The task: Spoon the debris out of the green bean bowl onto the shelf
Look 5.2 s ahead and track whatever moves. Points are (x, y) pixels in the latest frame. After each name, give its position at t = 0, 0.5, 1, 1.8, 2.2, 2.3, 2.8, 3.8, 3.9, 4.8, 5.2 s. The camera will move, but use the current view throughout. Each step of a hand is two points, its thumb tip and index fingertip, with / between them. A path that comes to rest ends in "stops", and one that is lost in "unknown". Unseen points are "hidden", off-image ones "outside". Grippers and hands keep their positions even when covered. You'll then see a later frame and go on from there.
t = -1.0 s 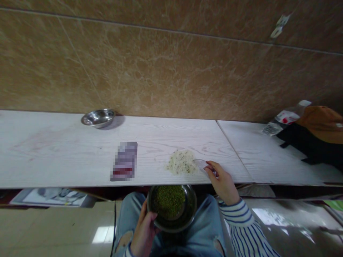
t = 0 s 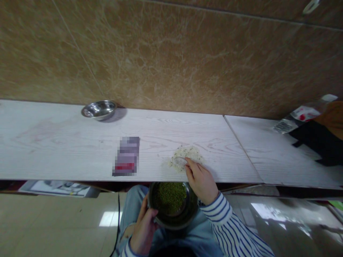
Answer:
steel bowl of green mung beans: (173, 203) (173, 203) (172, 203) (172, 203) (172, 204) (173, 205) (175, 205) (179, 207) stops
clear plastic spoon: (182, 162) (185, 161) (179, 173) (186, 156) (192, 149) (190, 150) (186, 160) (207, 176) (207, 176) (200, 174) (200, 175)
left hand: (157, 209)/(151, 192) (156, 208)/(151, 192) (156, 209)/(151, 192) (156, 208)/(151, 191) (156, 210)/(152, 193) (156, 210)/(152, 193) (159, 212)/(154, 194) (162, 214)/(157, 196) (163, 215)/(157, 196) (163, 217)/(156, 197) (164, 218)/(157, 197)
right hand: (187, 168)/(183, 159) (192, 164)/(188, 158) (186, 175)/(182, 171) (194, 158)/(190, 154) (200, 153)/(196, 150) (198, 153)/(195, 151) (193, 162)/(190, 159) (216, 181)/(211, 175) (216, 181)/(211, 175) (208, 178)/(204, 173) (208, 181)/(204, 175)

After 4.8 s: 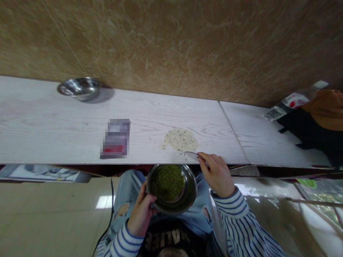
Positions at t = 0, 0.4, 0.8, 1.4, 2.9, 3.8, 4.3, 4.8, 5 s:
clear plastic spoon: (193, 156) (192, 157) (192, 154) (188, 155) (188, 155) (188, 158) (188, 154) (187, 157) (184, 158)
right hand: (201, 160)/(197, 155) (200, 162)/(196, 157) (199, 159)/(195, 154) (195, 159)/(192, 154) (196, 158)/(192, 154) (197, 162)/(192, 158) (197, 158)/(192, 154) (196, 160)/(191, 157) (193, 161)/(188, 157)

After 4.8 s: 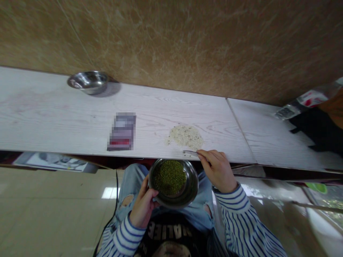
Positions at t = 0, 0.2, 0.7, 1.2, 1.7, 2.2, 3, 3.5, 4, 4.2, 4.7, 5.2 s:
steel bowl of green mung beans: (174, 182) (175, 181) (178, 180) (169, 181) (168, 179) stops
clear plastic spoon: (192, 153) (189, 154) (187, 159) (181, 148) (181, 145) (179, 146) (175, 144) (177, 143) (173, 134) (172, 139) (176, 147) (177, 149)
left hand: (157, 190)/(151, 173) (159, 189)/(154, 172) (162, 187)/(157, 168) (154, 189)/(148, 171) (152, 188)/(148, 171) (151, 188)/(146, 172) (150, 188)/(143, 172) stops
right hand: (200, 157)/(196, 153) (197, 157)/(193, 153) (197, 165)/(191, 160) (188, 155)/(184, 149) (186, 151)/(184, 144) (187, 150)/(184, 145) (182, 148)/(179, 142) (185, 147)/(182, 141) (180, 137)/(177, 133) (179, 141)/(175, 138) (184, 151)/(181, 147) (185, 154)/(181, 150)

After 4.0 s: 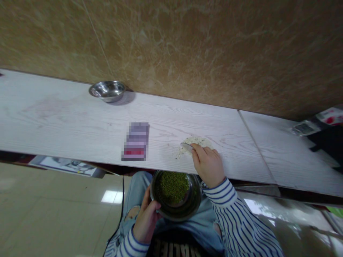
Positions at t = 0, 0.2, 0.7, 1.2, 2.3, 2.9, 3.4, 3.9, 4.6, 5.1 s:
clear plastic spoon: (188, 147) (186, 152) (190, 161) (192, 164) (189, 156) (188, 160) (189, 161) (187, 160) (187, 162) (185, 163)
right hand: (195, 151)/(191, 146) (194, 155)/(190, 151) (199, 167)/(196, 162) (200, 170)/(196, 165) (197, 160)/(193, 156) (197, 164)/(193, 160) (197, 165)/(193, 160) (196, 163)/(192, 159) (196, 165)/(192, 160) (194, 165)/(189, 161)

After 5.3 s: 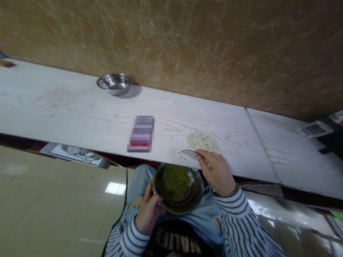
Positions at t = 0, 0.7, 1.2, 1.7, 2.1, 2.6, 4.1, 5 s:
steel bowl of green mung beans: (178, 187) (174, 186) (177, 186) (179, 189) (183, 189) (180, 188) (182, 191) (184, 192)
clear plastic spoon: (191, 153) (186, 156) (181, 168) (180, 151) (205, 139) (202, 125) (212, 132) (199, 142)
left hand: (162, 196)/(156, 177) (158, 195)/(153, 176) (161, 194)/(156, 173) (165, 194)/(159, 174) (166, 192)/(161, 173) (163, 192)/(157, 175) (166, 197)/(159, 177) (168, 200)/(162, 178)
right hand: (199, 157)/(194, 153) (195, 158)/(190, 154) (190, 173)/(184, 169) (187, 156)/(184, 149) (212, 144)/(209, 138) (209, 126)/(205, 124) (219, 136)/(216, 132) (205, 144)/(200, 141)

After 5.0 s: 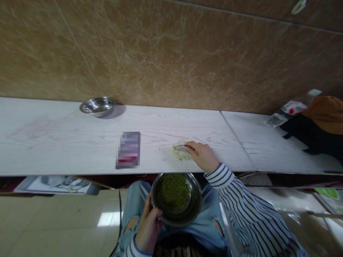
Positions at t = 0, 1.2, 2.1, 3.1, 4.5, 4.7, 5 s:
steel bowl of green mung beans: (176, 198) (176, 197) (177, 198) (178, 198) (168, 193) stops
clear plastic spoon: (182, 148) (182, 167) (190, 160) (188, 167) (173, 158) (168, 158) (167, 157)
left hand: (161, 209)/(154, 190) (162, 210)/(154, 189) (162, 210)/(155, 189) (163, 209)/(156, 190) (152, 205)/(146, 185) stops
right hand: (188, 148)/(184, 146) (191, 169)/(186, 165) (197, 164)/(194, 159) (197, 169)/(193, 165) (179, 160)/(176, 156) (175, 160)/(172, 156) (174, 159)/(171, 155)

